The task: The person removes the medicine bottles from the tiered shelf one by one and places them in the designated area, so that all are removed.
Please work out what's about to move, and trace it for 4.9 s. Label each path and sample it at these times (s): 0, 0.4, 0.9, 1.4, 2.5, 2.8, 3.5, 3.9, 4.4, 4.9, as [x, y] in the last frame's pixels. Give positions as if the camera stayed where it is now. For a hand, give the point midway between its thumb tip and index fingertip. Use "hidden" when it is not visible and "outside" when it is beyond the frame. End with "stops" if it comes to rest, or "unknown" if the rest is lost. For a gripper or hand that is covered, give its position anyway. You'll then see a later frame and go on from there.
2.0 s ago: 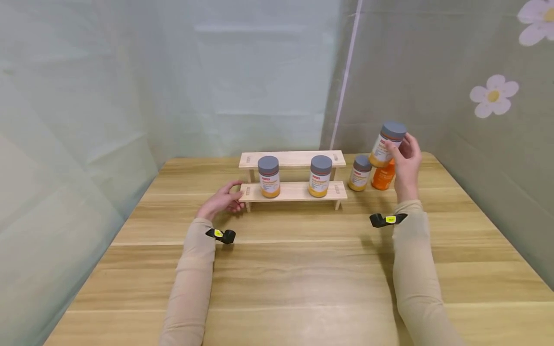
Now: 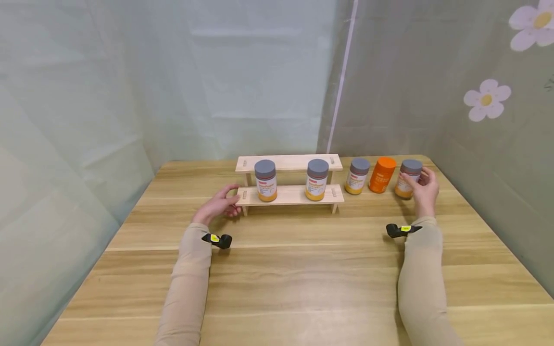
right hand: [405, 169] [407, 170] [409, 170] [402, 169] [412, 161] [410, 154] [379, 151] [367, 152] [357, 151] [348, 152]

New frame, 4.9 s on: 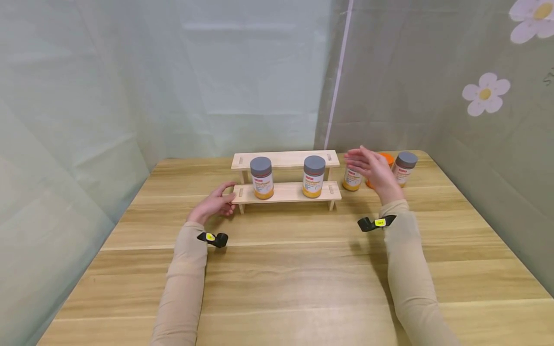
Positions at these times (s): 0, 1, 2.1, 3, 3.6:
right hand: [345, 149] [325, 159] [306, 167] [306, 169] [310, 166]

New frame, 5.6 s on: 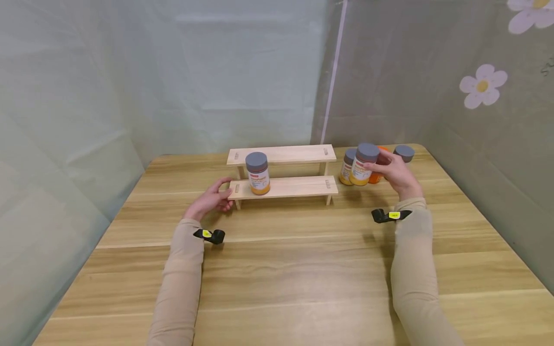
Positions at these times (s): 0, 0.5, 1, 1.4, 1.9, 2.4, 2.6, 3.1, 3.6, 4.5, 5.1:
white and yellow medicine bottle with gray cap: [364, 164] [360, 172] [357, 180] [357, 184] stops
right hand: [355, 157] [352, 167] [350, 173] [349, 176] [351, 178] [352, 174] [354, 168] [357, 152] [352, 150] [335, 153] [316, 158]

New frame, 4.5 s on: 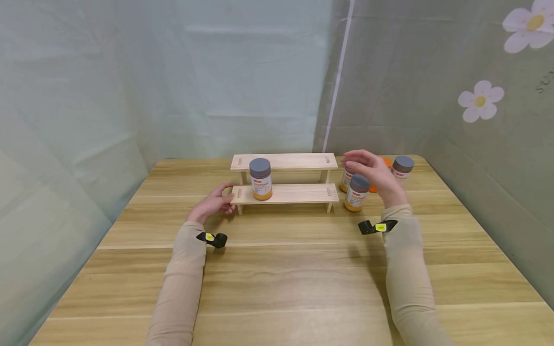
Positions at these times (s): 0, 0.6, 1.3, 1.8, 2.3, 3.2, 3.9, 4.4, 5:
right hand: [336, 160] [318, 164] [302, 171] [293, 174] [284, 177] [265, 177] [253, 177] stops

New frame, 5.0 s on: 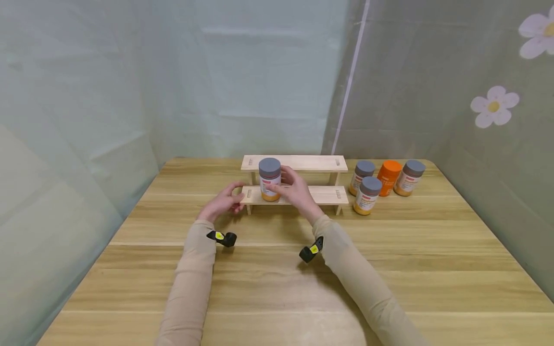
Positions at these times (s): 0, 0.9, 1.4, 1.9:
white and orange medicine bottle with gray cap: [270, 180] [278, 181] [287, 183] [299, 181]
right hand: [261, 175] [269, 178] [277, 178] [290, 177]

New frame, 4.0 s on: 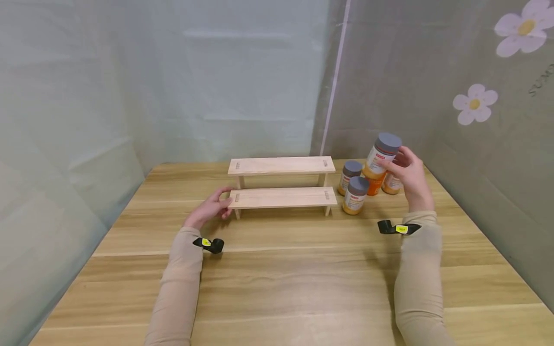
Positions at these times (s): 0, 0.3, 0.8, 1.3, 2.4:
white and orange medicine bottle with gray cap: [382, 156] [386, 158] [388, 167] [381, 181] [382, 196]
right hand: [374, 154] [380, 157] [381, 164] [373, 178] [376, 189]

